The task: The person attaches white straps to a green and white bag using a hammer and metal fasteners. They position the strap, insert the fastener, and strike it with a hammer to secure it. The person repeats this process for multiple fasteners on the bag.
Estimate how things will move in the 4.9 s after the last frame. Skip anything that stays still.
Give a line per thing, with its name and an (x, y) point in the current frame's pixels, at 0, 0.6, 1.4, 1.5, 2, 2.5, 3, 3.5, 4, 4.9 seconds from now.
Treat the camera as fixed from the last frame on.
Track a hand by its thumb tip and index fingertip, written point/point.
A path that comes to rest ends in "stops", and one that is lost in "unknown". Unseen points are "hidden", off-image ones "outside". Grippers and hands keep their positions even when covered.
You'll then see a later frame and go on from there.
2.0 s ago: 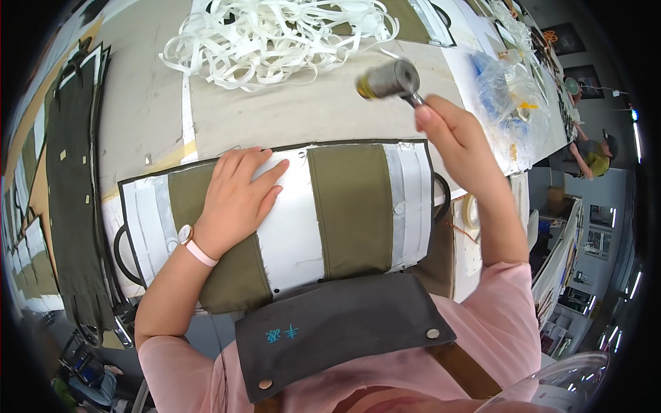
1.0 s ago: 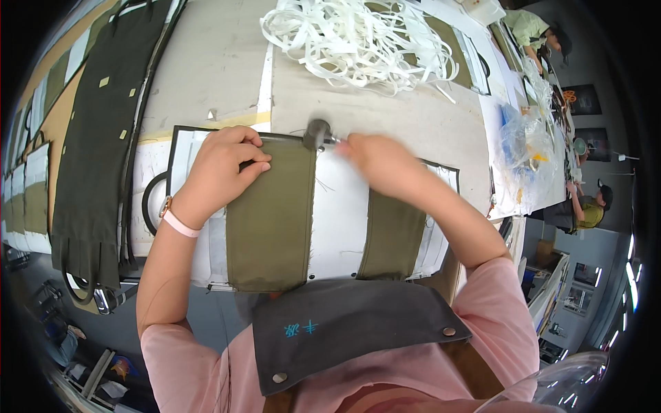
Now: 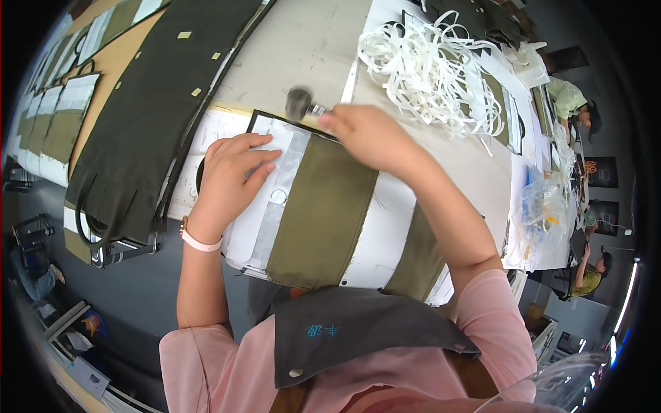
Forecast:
metal-headed mallet with black handle: (322, 113) (371, 131) (427, 176) (468, 190) (486, 214) (492, 220) (500, 228) stops
green and white bag panel with handles: (372, 225) (374, 238) (364, 221) (371, 226) outside (426, 228) (370, 192) (386, 205) (372, 204) (443, 204)
left hand: (266, 170)/(274, 156) (220, 184)/(215, 157) (211, 175)/(209, 156) (209, 182)/(211, 168) unknown
right hand: (320, 116)/(337, 126) (364, 136)/(370, 152) (420, 176)/(422, 180) (463, 185)/(464, 192) (468, 190)/(482, 179) (514, 212)/(498, 186) (479, 208)/(479, 195) (490, 217)/(495, 201) (445, 191)/(467, 178) (530, 241)/(532, 237)

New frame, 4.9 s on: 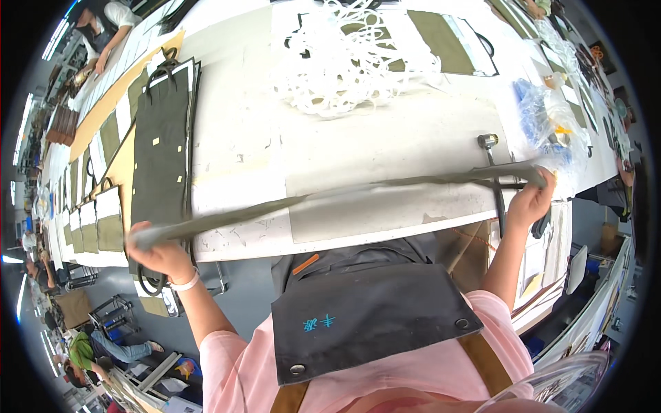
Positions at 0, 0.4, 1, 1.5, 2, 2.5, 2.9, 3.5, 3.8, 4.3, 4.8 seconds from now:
single white strap: hidden hidden hidden (443, 118) (412, 123) (376, 142) (378, 121) (419, 96) (410, 127) (401, 127) (408, 119)
left hand: (142, 234)/(142, 223) (190, 224)/(193, 212) (320, 80)/(320, 81) (349, 97)/(344, 67) (354, 73)/(372, 58) (366, 119)/(357, 102) (335, 123)/(339, 122) (305, 90)/(312, 91) (346, 99)/(346, 88) (372, 79)/(370, 69) (346, 76)/(345, 72)
right hand: (533, 171)/(535, 165) (497, 188)/(490, 171) (356, 114)/(354, 113) (469, 160)/(460, 159) (457, 183)/(448, 179) (399, 201)/(391, 206) (460, 158)/(452, 166) (505, 156)/(497, 158) (456, 203)/(447, 196) (450, 218)/(441, 216) (478, 180)/(472, 181)

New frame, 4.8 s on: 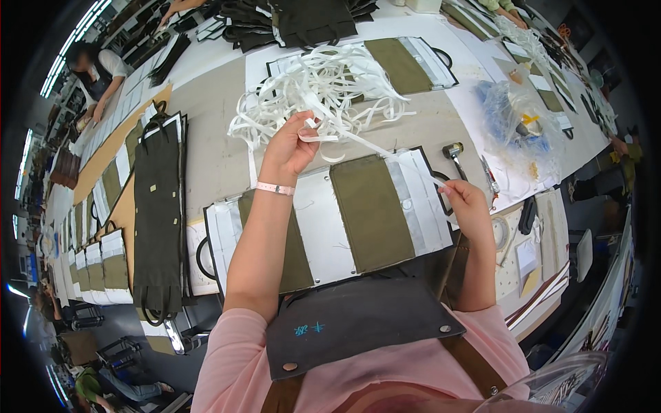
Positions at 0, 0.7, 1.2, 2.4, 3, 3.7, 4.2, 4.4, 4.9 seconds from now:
single white strap: (367, 145) (458, 143) (334, 220) (292, 215) (285, 207) (284, 206) (291, 207) stops
left hand: (306, 115)/(306, 112) (311, 112)/(295, 104) (246, 232)/(250, 237) (243, 249)/(241, 242) (248, 260)/(236, 238) (228, 238)/(225, 232) (229, 234)/(227, 231) (230, 233)/(228, 230) (230, 241)/(232, 229)
right hand: (447, 189)/(442, 190) (507, 179)/(500, 179) (438, 203)/(442, 207) (257, 241)/(256, 234) (241, 228)/(249, 229) (245, 227)/(254, 228) stops

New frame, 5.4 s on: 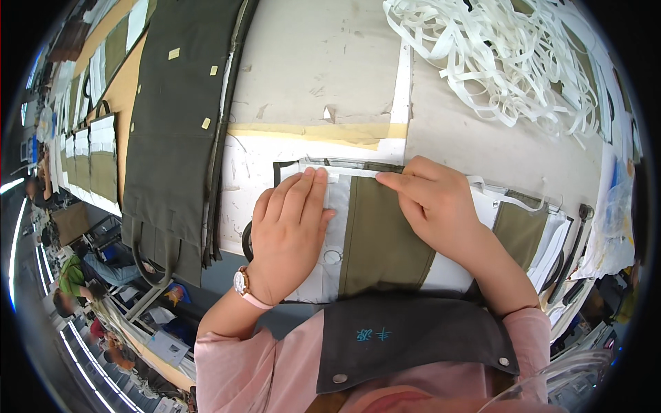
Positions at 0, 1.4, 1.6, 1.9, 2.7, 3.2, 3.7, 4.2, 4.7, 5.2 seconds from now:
single white strap: (449, 181) (463, 181) (466, 181) (466, 179) (455, 189) (452, 186) (446, 184) (461, 186) (464, 186) (471, 184)
left hand: (323, 213)/(325, 173) (363, 215)/(342, 170) (363, 214)/(343, 168) (363, 214)/(351, 170) (360, 213)/(355, 170) (359, 213)/(360, 169) (389, 221)/(359, 165) (429, 231)/(424, 167) (432, 231)/(432, 179) (456, 238)/(476, 183)
right hand: (406, 192)/(382, 180) (400, 197)/(385, 182) (407, 195)/(391, 180) (405, 195)/(390, 179) (467, 191)/(474, 200) (460, 185)/(465, 196) (455, 184)/(461, 193) (506, 199)/(513, 207) (498, 189)/(503, 198) (505, 197)/(513, 204)

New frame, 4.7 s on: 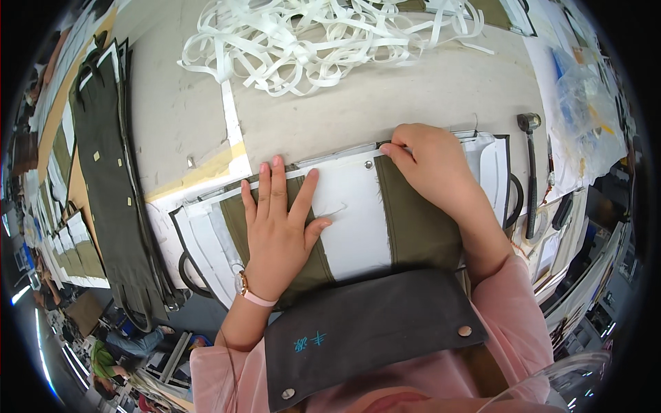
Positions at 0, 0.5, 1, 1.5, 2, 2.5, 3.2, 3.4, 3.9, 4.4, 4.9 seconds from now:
single white strap: (343, 161) (346, 157) (349, 159) (350, 156) (348, 156) (343, 157) (349, 157) (346, 157) (343, 157) (334, 159) (319, 165)
left hand: (328, 217)/(307, 170) (364, 214)/(352, 153) (366, 213)/(363, 156) (373, 200)/(376, 150) (388, 199)/(395, 144) (405, 186)/(424, 140) (432, 186)/(442, 142) unknown
right hand: (386, 147)/(401, 152) (392, 152)/(409, 155) (427, 142)/(438, 147) (421, 142)/(436, 150) (470, 145)/(481, 153) (459, 139)/(468, 144) (476, 142)/(480, 136) (474, 144)/(480, 144) (476, 139)/(482, 140) (472, 164)/(467, 137) (340, 155)/(330, 140)

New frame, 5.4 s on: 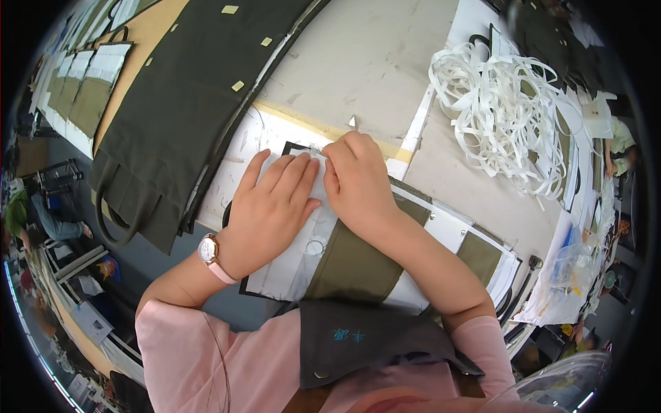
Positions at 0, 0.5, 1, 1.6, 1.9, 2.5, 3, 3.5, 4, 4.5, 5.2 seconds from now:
left hand: (312, 204)/(312, 164) (290, 178)/(293, 161) (283, 167)/(299, 153) (309, 199)/(311, 154) (310, 204)/(319, 163) (313, 196)/(316, 155) (318, 196)/(319, 157) (329, 210)/(341, 169) (324, 201)/(318, 161) (333, 212)/(340, 176) (338, 210)/(349, 172)
right hand: (328, 168)/(327, 157) (330, 168)/(315, 155) (328, 170)/(314, 154) (340, 170)/(339, 162) (342, 175)/(339, 165) (342, 184)/(329, 166) (342, 177)/(336, 161) (352, 163)/(352, 162) (358, 193)/(348, 173) (373, 180)/(376, 175) (360, 171)/(363, 169)

